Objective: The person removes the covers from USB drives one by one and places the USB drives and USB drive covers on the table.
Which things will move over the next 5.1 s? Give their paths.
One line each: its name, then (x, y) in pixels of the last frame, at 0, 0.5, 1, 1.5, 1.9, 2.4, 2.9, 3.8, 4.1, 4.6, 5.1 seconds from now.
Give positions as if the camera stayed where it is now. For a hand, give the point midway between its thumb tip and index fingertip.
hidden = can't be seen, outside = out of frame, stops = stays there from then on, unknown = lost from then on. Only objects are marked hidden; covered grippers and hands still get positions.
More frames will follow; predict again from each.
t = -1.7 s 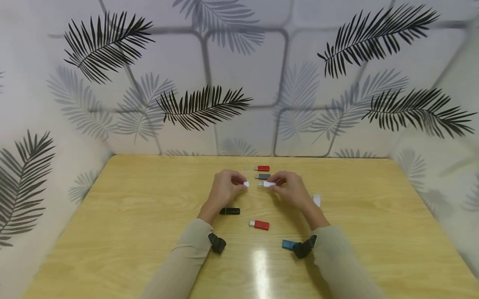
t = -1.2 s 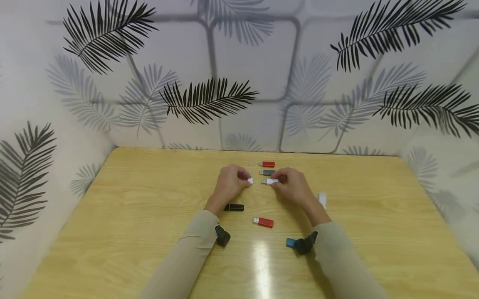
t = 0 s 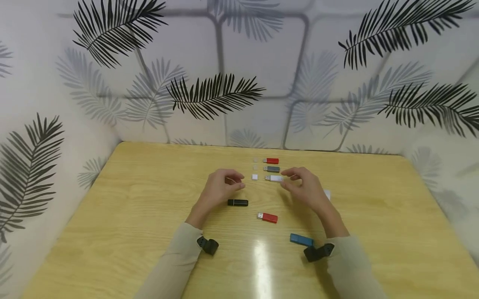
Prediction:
black USB drive: (239, 203) (239, 203) (239, 203) (242, 204) (251, 199) (257, 202) (260, 202) (266, 205) (265, 206) (288, 194) (290, 190)
black USB cap: (231, 202) (231, 202) (231, 202) (233, 205) (242, 200) (248, 201) (250, 201) (255, 204) (254, 205) (239, 190) (241, 188)
left hand: (246, 179) (240, 188) (237, 198) (239, 200) (247, 197) (252, 198) (254, 199) (258, 200) (257, 201) (242, 188) (244, 186)
right hand: (280, 177) (281, 183) (273, 186) (266, 194) (260, 197) (260, 199) (262, 199) (267, 203) (267, 203) (289, 193) (291, 189)

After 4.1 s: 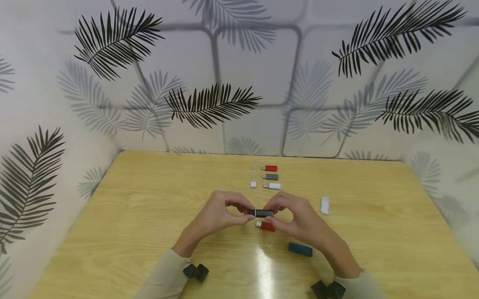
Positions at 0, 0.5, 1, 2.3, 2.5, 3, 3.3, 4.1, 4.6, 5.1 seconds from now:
black USB drive: (263, 213) (286, 201) (288, 197) (273, 197) stops
black USB cap: (251, 213) (237, 198) (238, 196) (250, 195) stops
left hand: (254, 209) (240, 196) (242, 193) (253, 191) (253, 191) (254, 190) (254, 190) (253, 190) (252, 198) (255, 207)
right hand: (264, 211) (286, 201) (289, 196) (275, 194) (274, 193) (274, 192) (274, 193) (279, 191) (282, 194) (279, 200)

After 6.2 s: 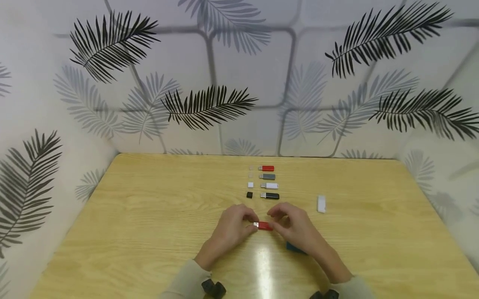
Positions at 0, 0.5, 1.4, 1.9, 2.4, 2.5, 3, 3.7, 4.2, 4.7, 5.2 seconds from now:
red USB drive: (263, 226) (262, 225) (263, 224) (263, 223) (263, 219) (268, 218) (276, 210) (277, 209) (275, 207) stops
clear USB cap: (255, 224) (254, 224) (254, 224) (254, 223) (254, 219) (249, 216) (243, 208) (242, 209) (244, 207) (245, 206) (248, 206)
left hand: (257, 219) (257, 218) (257, 219) (256, 218) (255, 214) (252, 210) (246, 203) (245, 203) (247, 202) (248, 202) (251, 201)
right hand: (267, 214) (263, 220) (262, 220) (262, 220) (265, 216) (268, 214) (276, 208) (276, 206) (273, 204) stops

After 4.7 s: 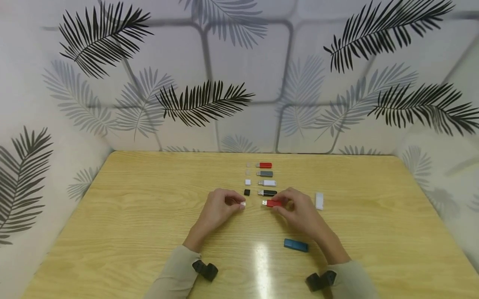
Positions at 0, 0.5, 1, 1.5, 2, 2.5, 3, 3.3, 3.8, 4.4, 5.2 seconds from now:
left hand: (245, 200) (248, 199) (249, 198) (249, 198) (249, 198) (248, 197) (250, 198) (252, 197) (258, 195) (272, 195) (292, 192)
right hand: (270, 201) (269, 200) (267, 200) (267, 201) (268, 201) (270, 199) (282, 194) (293, 190) (308, 188) (313, 193) (315, 196)

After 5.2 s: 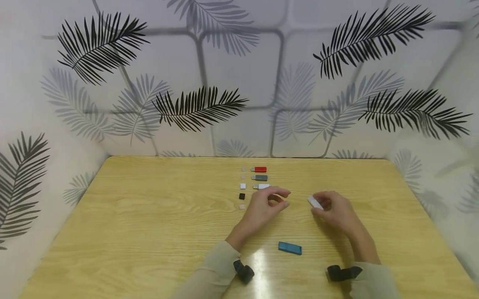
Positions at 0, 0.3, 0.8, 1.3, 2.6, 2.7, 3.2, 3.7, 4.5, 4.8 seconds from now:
wide white USB drive: (317, 204) (316, 205) (313, 203) (312, 201) (285, 205) (284, 206) (277, 209) (273, 214) (264, 220) (264, 222)
wide white USB cap: (311, 199) (309, 200) (305, 199) (304, 197) (276, 203) (275, 204) (268, 208) (263, 213) (253, 219) (253, 221)
left hand: (286, 195) (291, 194) (297, 192) (299, 194) (274, 200) (273, 201) (268, 204) (264, 209) (256, 216) (256, 217)
right hand: (309, 199) (309, 201) (305, 198) (305, 196) (282, 203) (281, 204) (274, 206) (270, 211) (263, 218) (263, 219)

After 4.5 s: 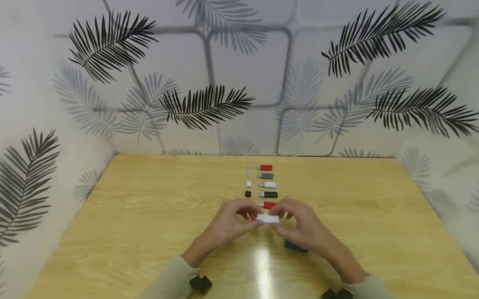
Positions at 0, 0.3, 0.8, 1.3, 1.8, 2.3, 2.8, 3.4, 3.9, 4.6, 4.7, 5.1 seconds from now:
wide white USB drive: (270, 218) (271, 220) (271, 223) (270, 223) (285, 209) (283, 210) (281, 211) (276, 212) (274, 215) stops
wide white USB cap: (260, 217) (259, 219) (260, 222) (259, 223) (246, 208) (245, 208) (247, 210) (247, 213) (248, 216) stops
left hand: (262, 214) (262, 215) (262, 218) (261, 219) (248, 204) (247, 204) (249, 206) (248, 209) stops
right hand: (269, 216) (269, 217) (271, 219) (270, 220) (284, 207) (282, 207) (280, 209) (276, 210) (275, 211) (272, 214) stops

